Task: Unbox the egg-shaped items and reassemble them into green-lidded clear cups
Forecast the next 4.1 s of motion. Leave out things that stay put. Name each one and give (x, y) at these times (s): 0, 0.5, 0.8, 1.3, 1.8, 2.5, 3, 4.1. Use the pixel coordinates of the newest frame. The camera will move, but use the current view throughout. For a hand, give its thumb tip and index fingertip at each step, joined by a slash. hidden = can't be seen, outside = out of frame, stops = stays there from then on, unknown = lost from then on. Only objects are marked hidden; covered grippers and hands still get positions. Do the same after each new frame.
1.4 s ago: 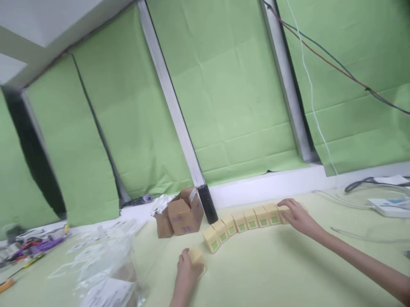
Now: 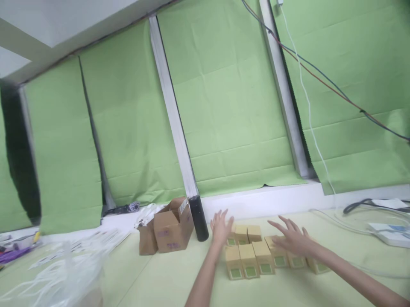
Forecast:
small yellow carton: (318, 263) (318, 263) (319, 260) (314, 260) (317, 289) outside (252, 286) (209, 305)
left hand: (235, 222)/(228, 213) (251, 240)/(246, 232) (263, 264)/(246, 231) (259, 260)/(246, 232) outside/(266, 278) outside (254, 290)/(232, 278) (213, 271)/(203, 272)
right hand: (273, 238)/(267, 224) (256, 234)/(252, 229) (293, 254)/(279, 225) (283, 253)/(272, 230) outside/(307, 272) outside outside (271, 263)/(260, 249)

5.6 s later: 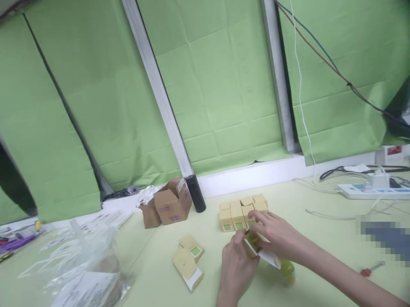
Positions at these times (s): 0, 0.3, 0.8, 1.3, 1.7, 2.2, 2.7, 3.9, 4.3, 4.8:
small yellow carton: (258, 247) (235, 238) (231, 233) (215, 244) (200, 255) stops
small yellow carton: (261, 213) (261, 213) (261, 213) (259, 216) (265, 215) (241, 235) (230, 233) hidden (181, 247) (181, 247)
small yellow carton: (259, 201) (259, 201) (259, 201) (259, 201) (259, 201) (259, 201) (259, 201) (261, 204) (262, 214) (254, 239)
green-lidded clear cup: (252, 240) (255, 217) (267, 231) (281, 247) stops
green-lidded clear cup: hidden hidden hidden hidden hidden hidden (248, 219) (290, 234) stops
left hand: (251, 252)/(250, 233) (242, 246)/(229, 227) (231, 227)/(234, 227) unknown
right hand: (259, 239)/(253, 240) (265, 217)/(264, 222) (257, 240)/(235, 232) (247, 219)/(238, 212) (264, 215)/(259, 206) (249, 241)/(250, 241) (259, 218)/(257, 221) (250, 201)/(248, 194) (268, 224)/(262, 209) (259, 230)/(256, 236)

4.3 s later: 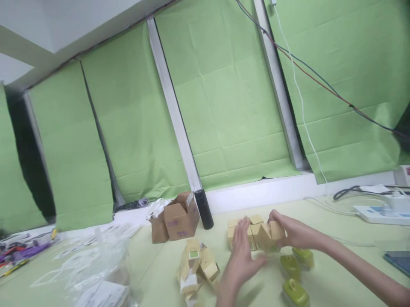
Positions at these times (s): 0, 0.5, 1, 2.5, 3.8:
small yellow carton: (272, 233) (264, 257) (273, 262) (201, 250) (206, 255)
small yellow carton: (259, 235) (259, 235) (259, 235) (261, 234) (241, 242)
green-lidded clear cup: hidden hidden (268, 253) (324, 253) (324, 253)
left hand: (260, 257)/(247, 223) (259, 273)/(263, 249) (262, 271)/(260, 250) (202, 230)/(186, 220) (242, 241)/(235, 240)
right hand: (279, 243)/(272, 228) (269, 248)/(266, 254) (273, 244)/(273, 249) (259, 232)/(257, 225) (285, 238)/(285, 243)

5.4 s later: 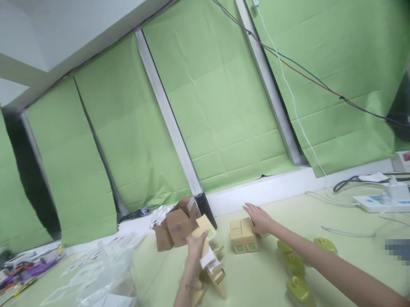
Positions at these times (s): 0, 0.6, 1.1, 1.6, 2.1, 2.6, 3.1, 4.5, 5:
small yellow carton: (206, 239) (192, 255) stops
small yellow carton: (259, 225) (258, 236) (260, 259) (256, 262) (264, 256) (263, 252) (270, 238) (207, 238) (201, 237)
left hand: (210, 231)/(202, 230) (266, 250)/(262, 225) (259, 267)/(265, 256) (263, 275)/(264, 256) (258, 267)/(266, 249) (257, 267)/(260, 249) (255, 244)/(265, 234) (206, 220)/(199, 218) (263, 261)/(252, 228)
right hand: (245, 222)/(242, 214) (269, 243)/(263, 236) (267, 255)/(265, 261) (271, 242)/(268, 247) (270, 261)/(265, 263) (275, 242)/(272, 244) (267, 236)/(267, 238) (249, 241)/(246, 233) (263, 248)/(251, 235)

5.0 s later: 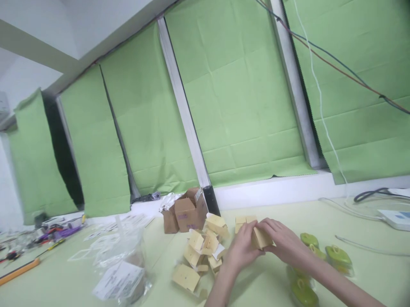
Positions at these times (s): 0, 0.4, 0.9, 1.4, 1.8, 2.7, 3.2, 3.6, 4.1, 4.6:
small yellow carton: (261, 237) (268, 253) (243, 239) (241, 233) (235, 261) (228, 266) stops
small yellow carton: (251, 220) (251, 220) (251, 220) (251, 220) (256, 227) (271, 257) (232, 238) (236, 231) (252, 218) (223, 217)
green-lidded clear cup: hidden hidden hidden hidden hidden (265, 247) (263, 233) (267, 273) stops
left hand: (267, 256)/(258, 224) (257, 257)/(261, 249) (244, 239)/(233, 235) (234, 226)/(237, 228) (239, 263)/(231, 227) (255, 263)/(262, 247) (236, 249)/(224, 229) (239, 227)/(233, 228) (253, 216)/(254, 220) (229, 208)/(220, 205)
right hand: (268, 244)/(256, 230) (266, 249)/(263, 255) (284, 248)/(284, 251) (261, 239)/(253, 238) (249, 219)/(248, 213) (274, 247)/(267, 246) (273, 234)/(272, 240) (265, 254)/(252, 244) (272, 235)/(255, 231) (241, 222)/(238, 214)

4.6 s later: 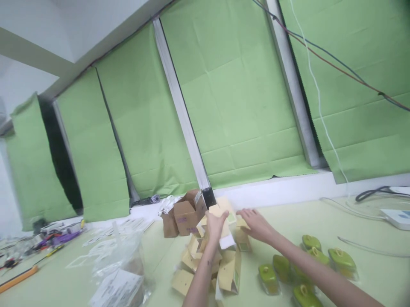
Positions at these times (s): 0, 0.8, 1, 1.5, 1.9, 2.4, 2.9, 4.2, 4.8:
small yellow carton: (222, 222) (211, 234) (211, 234) (211, 234) hidden hidden hidden hidden hidden
small yellow carton: (243, 235) (259, 235) (271, 256) (232, 238) (234, 238) (215, 229) (214, 237) stops
small yellow carton: (242, 225) (242, 225) (242, 225) (242, 225) (241, 227) (241, 230) (258, 233) (269, 245) (254, 245)
green-lidded clear cup: hidden hidden (262, 244) (263, 229) (266, 239) (271, 253) stops
left hand: (228, 211)/(219, 209) (261, 249)/(257, 227) unknown
right hand: (241, 225)/(238, 217) (270, 242)/(268, 240) (269, 242)/(266, 245) (265, 228)/(264, 227) (251, 244)/(237, 234) (235, 225)/(234, 217) (263, 243)/(260, 228) (272, 250)/(278, 259) unknown

